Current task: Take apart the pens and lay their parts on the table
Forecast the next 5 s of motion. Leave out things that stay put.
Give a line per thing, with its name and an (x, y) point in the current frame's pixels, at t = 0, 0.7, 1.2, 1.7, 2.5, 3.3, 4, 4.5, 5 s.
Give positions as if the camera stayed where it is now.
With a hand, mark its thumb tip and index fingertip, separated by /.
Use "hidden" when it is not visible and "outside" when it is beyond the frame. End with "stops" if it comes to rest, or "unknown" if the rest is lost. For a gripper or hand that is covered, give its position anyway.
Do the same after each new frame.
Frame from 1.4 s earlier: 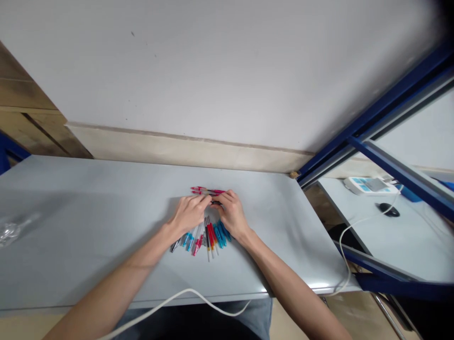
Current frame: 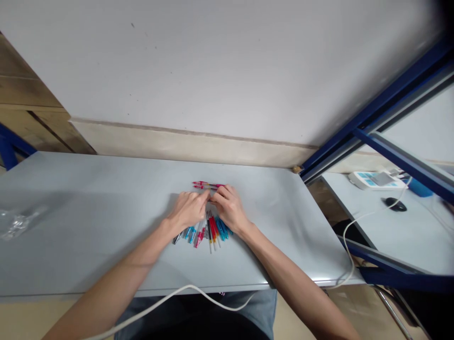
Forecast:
black pen grip section: hidden (214, 198) (213, 192) hidden hidden hidden (239, 218) (236, 222) (236, 222)
black ink refill: hidden hidden hidden (208, 188) (208, 188) (209, 189) (210, 189) (217, 193) (221, 206)
left hand: (201, 200)/(204, 200) (209, 203)/(206, 203) (204, 195)/(207, 197) (196, 189)/(199, 193) (197, 191)/(202, 193) (199, 191)/(201, 195) (198, 192)/(202, 195) (207, 196)/(209, 202) (205, 192)/(210, 184)
right hand: (217, 198)/(211, 204) (225, 202)/(216, 205) (226, 201)/(209, 192) (233, 186)/(227, 191) (211, 214)/(205, 219) (207, 220)/(205, 226) (236, 204)/(235, 209) (220, 195)/(216, 189) (222, 190)/(224, 202)

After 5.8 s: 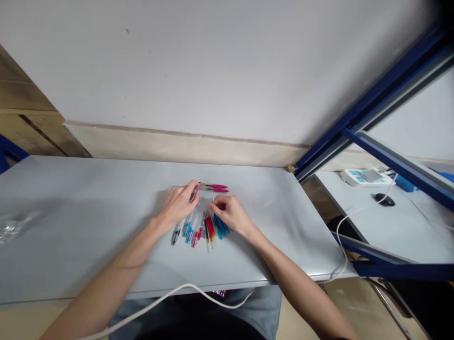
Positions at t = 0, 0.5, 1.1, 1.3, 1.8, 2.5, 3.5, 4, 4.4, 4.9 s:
clear pen barrel with black clip: (193, 195) (189, 194) (175, 232) (173, 236) stops
black ink refill: (211, 220) (207, 229) stops
pink pen grip section: (221, 190) (221, 190) (221, 190) (221, 190) (220, 190) (212, 188) (213, 193) (214, 195) (212, 195) (214, 192)
left hand: (197, 192)/(198, 190) (191, 193)/(193, 192) (183, 209)/(180, 213) (186, 209)/(185, 211) (201, 184)/(203, 186) (198, 187)/(200, 189) (202, 192)/(201, 198) (203, 193)/(200, 201) (203, 193)/(199, 202) (207, 195)/(205, 196)
right hand: (209, 205)/(219, 213) (205, 215)/(216, 218) (207, 218)/(208, 214) (209, 221)/(206, 216) (219, 194)/(214, 192) (213, 185)/(212, 196) (214, 190)/(210, 195) (213, 192)/(209, 196) (209, 196)/(206, 197) (221, 193)/(210, 194)

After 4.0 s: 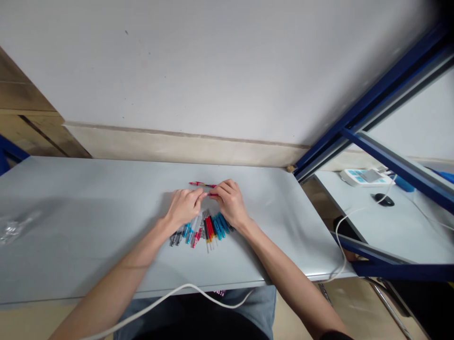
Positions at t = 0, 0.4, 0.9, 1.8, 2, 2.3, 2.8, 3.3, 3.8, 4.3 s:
pink pen barrel with refill: (201, 195) (201, 195) (203, 194) (195, 184) (193, 183) (196, 186) (197, 188) stops
pink pen grip section: (214, 195) (212, 196) (214, 193) (217, 186) (216, 187) (216, 206) (215, 212) (222, 213) (228, 215) (234, 217)
left hand: (203, 194)/(200, 202) (203, 194)/(199, 202) (206, 195)/(205, 196) (189, 187)/(196, 191) (184, 186)/(192, 189) (185, 191)/(196, 191) (188, 191)/(197, 192) (187, 193)/(198, 191) (191, 191)/(199, 191) (195, 190)/(200, 192)
right hand: (212, 193)/(209, 196) (209, 197)/(206, 197) (221, 193)/(209, 194) (224, 186)/(219, 189) (221, 188)/(220, 196) (204, 210)/(202, 211) (206, 218)/(202, 220) (203, 225)/(202, 231) (241, 197)/(237, 200) (231, 200)/(231, 207)

